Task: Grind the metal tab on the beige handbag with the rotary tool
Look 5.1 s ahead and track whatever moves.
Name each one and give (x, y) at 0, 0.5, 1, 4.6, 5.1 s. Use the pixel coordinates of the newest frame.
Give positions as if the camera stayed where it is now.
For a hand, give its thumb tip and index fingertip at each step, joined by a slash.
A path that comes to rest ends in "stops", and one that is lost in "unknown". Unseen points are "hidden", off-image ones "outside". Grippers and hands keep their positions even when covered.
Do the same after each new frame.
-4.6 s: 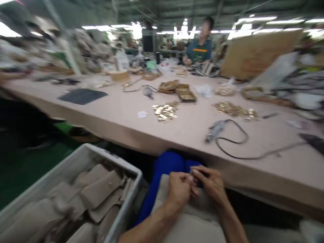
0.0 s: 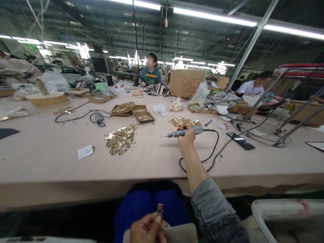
grey corded rotary tool: (185, 132) (198, 192) (193, 196) (180, 129) (189, 138)
beige handbag: (170, 235) outside outside hidden (167, 236)
left hand: (163, 209)/(166, 220) (165, 215)/(168, 224) (165, 215)/(168, 225) unknown
right hand: (187, 122)/(188, 126) (188, 181)/(191, 182) (180, 186)/(183, 187) (182, 120)/(183, 125) (193, 127)/(193, 131)

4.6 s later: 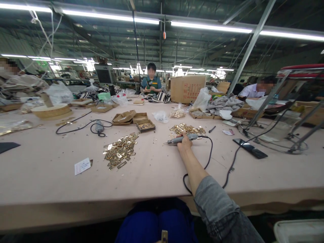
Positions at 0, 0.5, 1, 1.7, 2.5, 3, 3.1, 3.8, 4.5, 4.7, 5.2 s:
grey corded rotary tool: (183, 139) (193, 151) (209, 209) (203, 228) (201, 228) (201, 228) (201, 228) (202, 229) (200, 230) (201, 232) (200, 238)
right hand: (184, 130)/(185, 135) (196, 139)/(196, 143) (206, 191)/(210, 194) (198, 211)/(202, 206) (196, 213)/(201, 208) (196, 212)/(199, 208) (195, 212)/(199, 207) (197, 213)/(201, 208) (195, 214)/(199, 210) (195, 215)/(199, 210) (193, 221)/(196, 216)

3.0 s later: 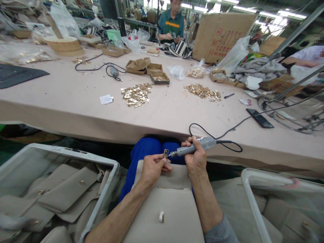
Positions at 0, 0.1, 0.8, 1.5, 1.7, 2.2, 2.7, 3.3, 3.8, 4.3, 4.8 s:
right hand: (193, 138)/(196, 139) (193, 138)/(196, 138) (194, 139)/(197, 139) (193, 139)/(196, 139) (193, 139)/(196, 138) (192, 138)/(195, 137) (188, 140)/(191, 138) (188, 140)/(191, 138) (189, 140)/(193, 138) (189, 140)/(193, 138) (187, 140)/(191, 139)

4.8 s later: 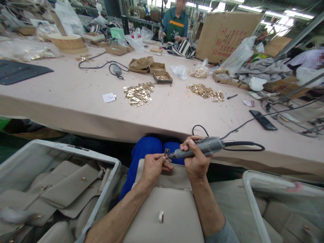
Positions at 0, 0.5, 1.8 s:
right hand: (190, 141)/(194, 139) (190, 141)/(194, 140) (179, 144)/(183, 143)

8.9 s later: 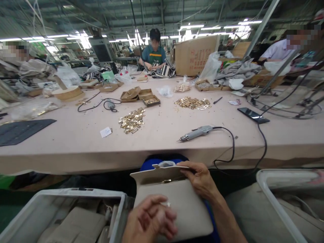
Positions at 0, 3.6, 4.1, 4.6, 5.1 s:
beige handbag: (175, 201) (169, 188) (170, 207) (166, 214) (164, 216)
gold metal tab: hidden (186, 152) (184, 165) (173, 181) (171, 183)
left hand: (165, 216)/(167, 204) (173, 175)/(171, 178) (174, 179)/(173, 177) (173, 181)/(173, 175) (172, 182)/(172, 176)
right hand: (181, 170)/(177, 166) (188, 150)/(185, 147) (185, 168)/(184, 160) (172, 175)/(169, 174) (171, 177)/(168, 178)

